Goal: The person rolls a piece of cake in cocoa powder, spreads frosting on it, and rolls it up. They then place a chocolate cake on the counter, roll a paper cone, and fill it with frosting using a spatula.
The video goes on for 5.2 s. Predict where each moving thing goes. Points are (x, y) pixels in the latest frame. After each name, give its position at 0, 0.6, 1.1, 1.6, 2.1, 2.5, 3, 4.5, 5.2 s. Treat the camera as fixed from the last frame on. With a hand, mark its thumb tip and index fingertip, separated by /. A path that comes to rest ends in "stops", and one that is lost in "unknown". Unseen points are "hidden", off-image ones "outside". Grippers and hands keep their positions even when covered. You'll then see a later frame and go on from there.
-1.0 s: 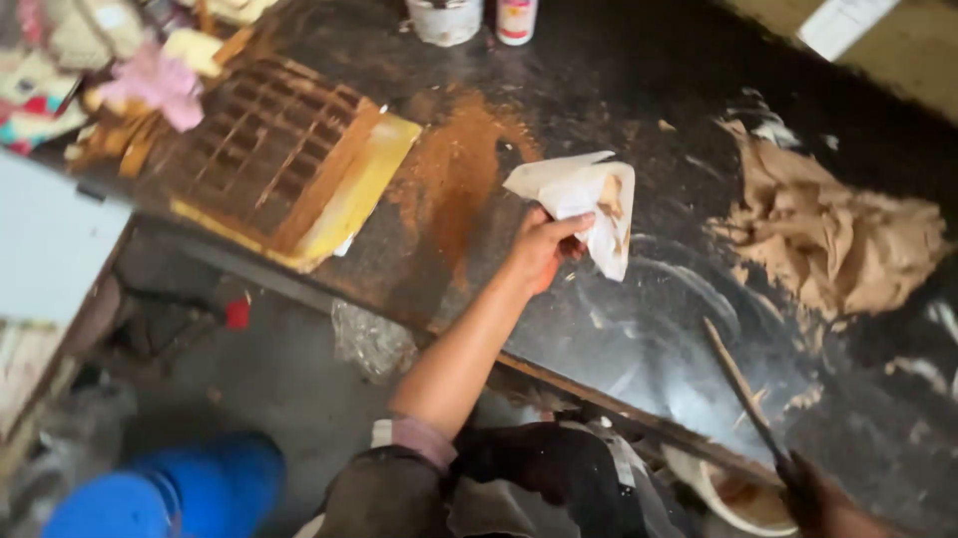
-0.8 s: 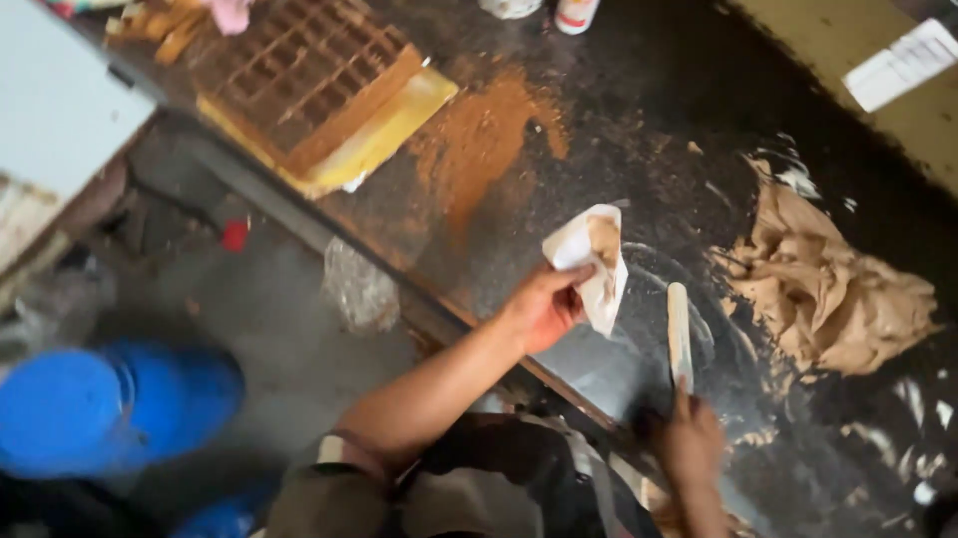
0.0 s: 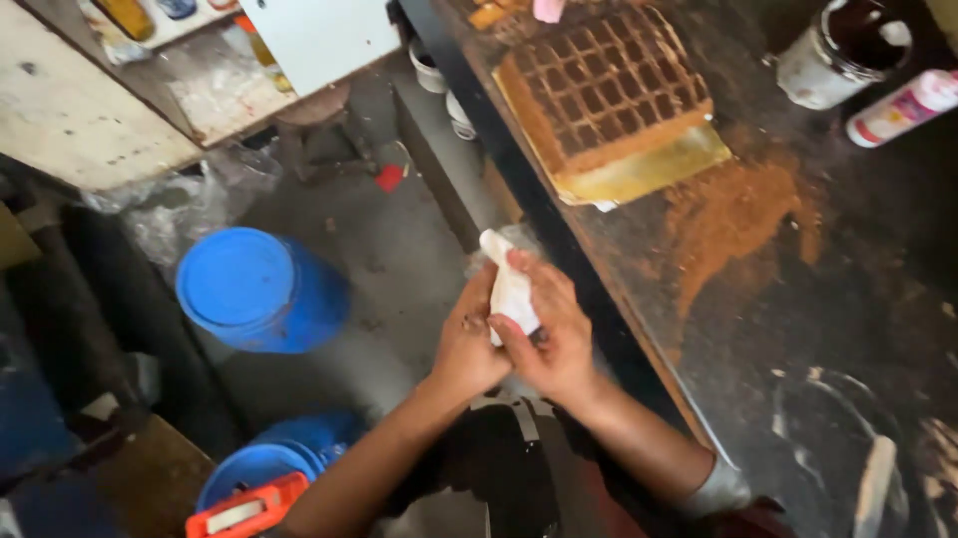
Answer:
white paper piping cone: (510, 294) (398, 134) (452, 12) (483, 1) (547, 24) (548, 31) (451, 90) (498, 291) outside
left hand: (531, 321)/(496, 256) (428, 172)/(394, 60) (451, 63)/outside (479, 30)/(525, 5) (513, 71)/(551, 50) (572, 24)/(608, 43) (513, 109)/(509, 137) (508, 356)/(504, 364) outside
right hand: (501, 325)/(537, 269) (415, 89)/(411, 86) outside outside outside (563, 36)/outside (518, 122)/(530, 93) (508, 396)/(509, 399) outside

